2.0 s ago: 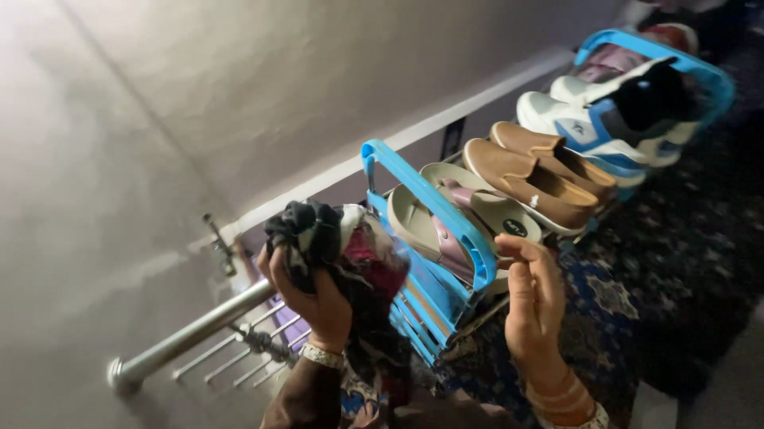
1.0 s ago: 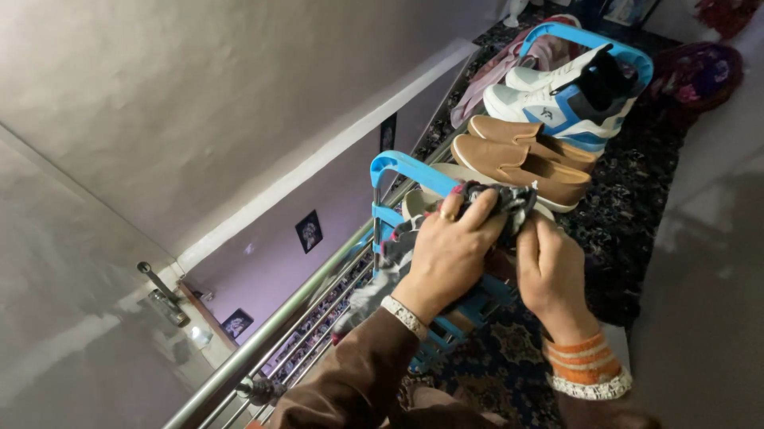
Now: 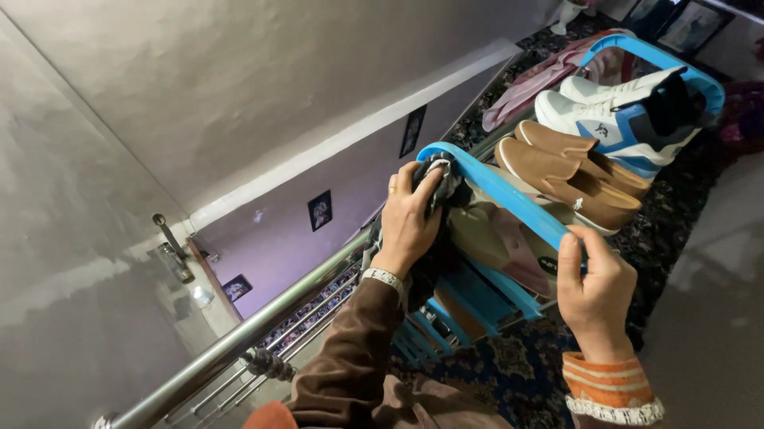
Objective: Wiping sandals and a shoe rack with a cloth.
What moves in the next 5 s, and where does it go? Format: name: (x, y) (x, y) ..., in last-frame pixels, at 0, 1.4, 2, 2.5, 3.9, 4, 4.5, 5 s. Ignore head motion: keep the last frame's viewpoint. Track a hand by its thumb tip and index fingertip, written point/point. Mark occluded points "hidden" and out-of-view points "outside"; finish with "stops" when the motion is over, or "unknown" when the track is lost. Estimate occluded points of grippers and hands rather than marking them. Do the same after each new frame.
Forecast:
black, white and red cloth: (430, 238) (410, 253) (415, 251) (423, 248) (420, 262) (420, 259) (424, 316) (538, 392)
left hand: (440, 209)/(439, 172) (415, 199)/(414, 157) (430, 201)/(427, 157) (421, 201)/(412, 168) (435, 209)/(423, 167) (434, 209)/(423, 169) (414, 291)/(430, 247) (529, 352)/(535, 327)
right hand: (568, 236)/(567, 231) (577, 230)/(574, 230) (456, 169)/(449, 142) (457, 167)/(450, 140) (457, 172)/(450, 145) (457, 173)/(451, 146) (472, 289)/(462, 259) (605, 366)/(586, 361)

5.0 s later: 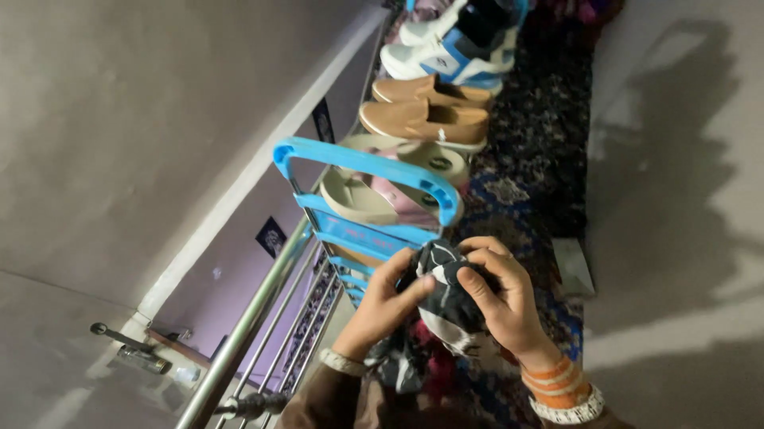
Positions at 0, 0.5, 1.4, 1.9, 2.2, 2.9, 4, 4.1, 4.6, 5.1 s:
black, white and red cloth: (439, 312) (478, 336) (405, 264) (402, 277) (401, 282) (399, 290) (430, 268) (419, 265) (489, 260) (529, 161)
left hand: (425, 282)/(425, 258) (454, 278)/(456, 272) (414, 181)/(404, 155) (409, 178)/(397, 154) (413, 181)/(397, 158) (411, 180)/(395, 158) (406, 179)/(394, 147) (408, 179)/(395, 151) (462, 140)/(444, 142) (544, 101)/(530, 105)
right hand: (469, 265)/(464, 267) (518, 304)/(500, 296) (418, 228)/(440, 184) (428, 237)/(448, 201) (426, 242)/(449, 206) (426, 248)/(452, 215) (443, 222)/(462, 195) (433, 216)/(455, 182) (489, 228)/(502, 184) (518, 128)/(514, 95)

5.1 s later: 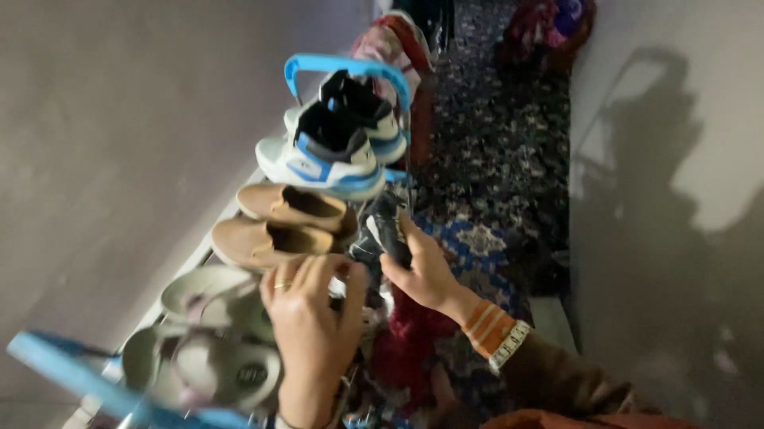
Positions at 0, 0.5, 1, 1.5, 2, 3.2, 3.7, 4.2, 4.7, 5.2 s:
black, white and red cloth: (396, 298) (446, 153) (456, 116) (468, 141) (467, 128) (453, 121) (461, 115) (455, 129) (459, 81) (479, 93)
left hand: (356, 265)/(345, 266) (427, 118)/(419, 106) (445, 111)/(422, 99) (407, 127)/(406, 114) (416, 130)/(413, 118) (408, 111)/(417, 103) (423, 118)/(421, 113) (415, 131)/(419, 119) (433, 107)/(423, 98) (422, 109)/(420, 115)
right hand: (381, 259)/(380, 217) (436, 132)/(434, 96) (442, 102)/(434, 82) (436, 108)/(420, 104) (423, 105)/(421, 105) (430, 93)/(422, 86) (414, 91)/(418, 92) (423, 106)/(422, 102) (431, 44)/(425, 46) (452, 72)/(441, 79)

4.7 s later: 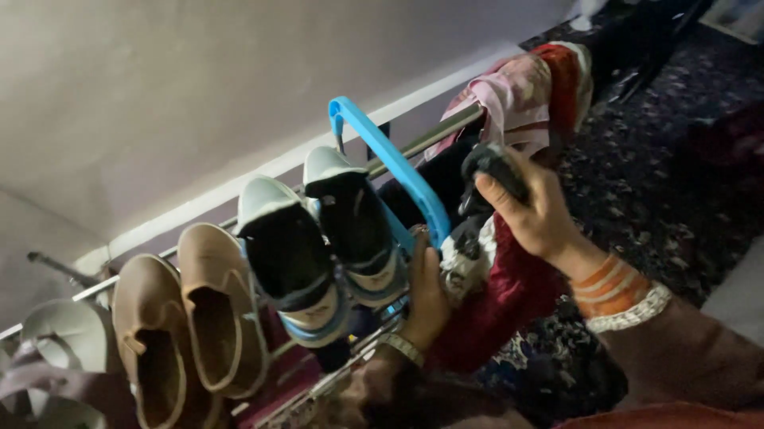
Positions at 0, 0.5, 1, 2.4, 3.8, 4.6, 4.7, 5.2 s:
black, white and red cloth: (489, 256) (525, 276) (537, 265) (386, 76) (394, 96) (455, 267) (455, 240) (402, 165)
left hand: (439, 255)/(443, 227) (428, 243)/(434, 238) (426, 250)/(432, 249) (439, 226)/(438, 237) (454, 242)/(455, 246) (422, 254)/(452, 239) (429, 250)/(452, 242) (439, 235)/(454, 248)
right hand: (479, 178)/(477, 168) (501, 223)/(488, 216) (509, 228)/(494, 212) (341, 141)/(344, 118) (348, 137)/(353, 125) (411, 219)/(400, 181) (390, 178)/(377, 150) (359, 134)/(355, 111)

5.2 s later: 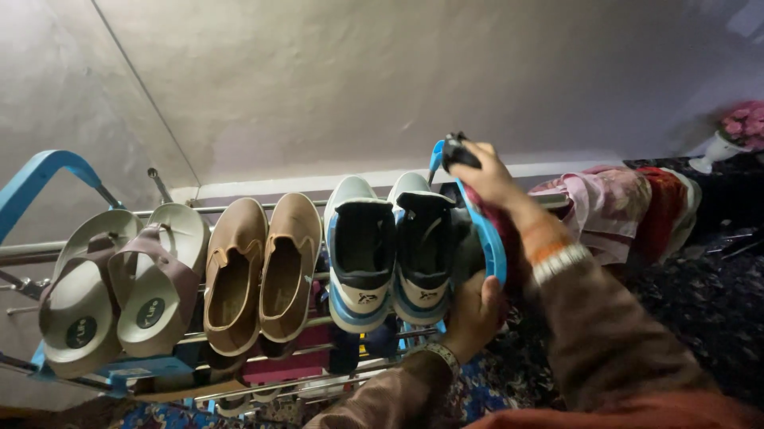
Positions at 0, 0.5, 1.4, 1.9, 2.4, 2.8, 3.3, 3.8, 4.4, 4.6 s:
black, white and red cloth: (477, 209) (477, 282) (455, 257) (436, 247) (439, 250) (432, 269) (470, 244) (492, 328) (478, 318) (483, 329)
left hand: (493, 278)/(500, 299) (477, 285)/(488, 276) (512, 219)/(464, 188) (468, 213)/(448, 205) (470, 216)/(449, 203) (475, 209)/(450, 196) (479, 198)/(440, 177) (475, 202)/(458, 173) (478, 221)/(482, 194) (482, 219)/(485, 195)
right hand: (452, 168)/(455, 149) (461, 242)/(459, 202) (440, 195)/(444, 186) (410, 188)/(413, 180) (408, 187)/(412, 178) (419, 207)/(419, 200) (441, 160)/(440, 148) (467, 302)/(471, 274) (452, 278)/(440, 263) (462, 304)/(452, 287)

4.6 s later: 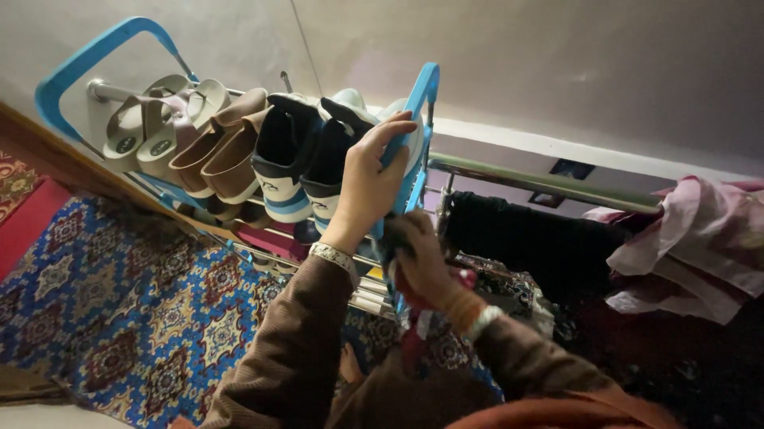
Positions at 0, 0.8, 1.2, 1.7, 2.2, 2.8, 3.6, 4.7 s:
black, white and red cloth: (408, 272) (214, 322) (141, 321) (130, 256) (50, 153) (60, 108) (89, 87) (137, 151)
left hand: (405, 149)/(415, 123) (192, 300)/(194, 288) (100, 304)/(116, 274) (137, 257)/(160, 240) (21, 100)/(78, 94) (66, 75)/(122, 92) (112, 140)/(119, 130) (160, 131)/(169, 122)
right hand: (401, 242)/(393, 220) (254, 376)/(244, 301) (105, 314)/(93, 284) (83, 294)/(89, 221) (58, 155)/(51, 114) (64, 101)/(61, 77) (82, 63)/(100, 42) (136, 145)/(160, 144)

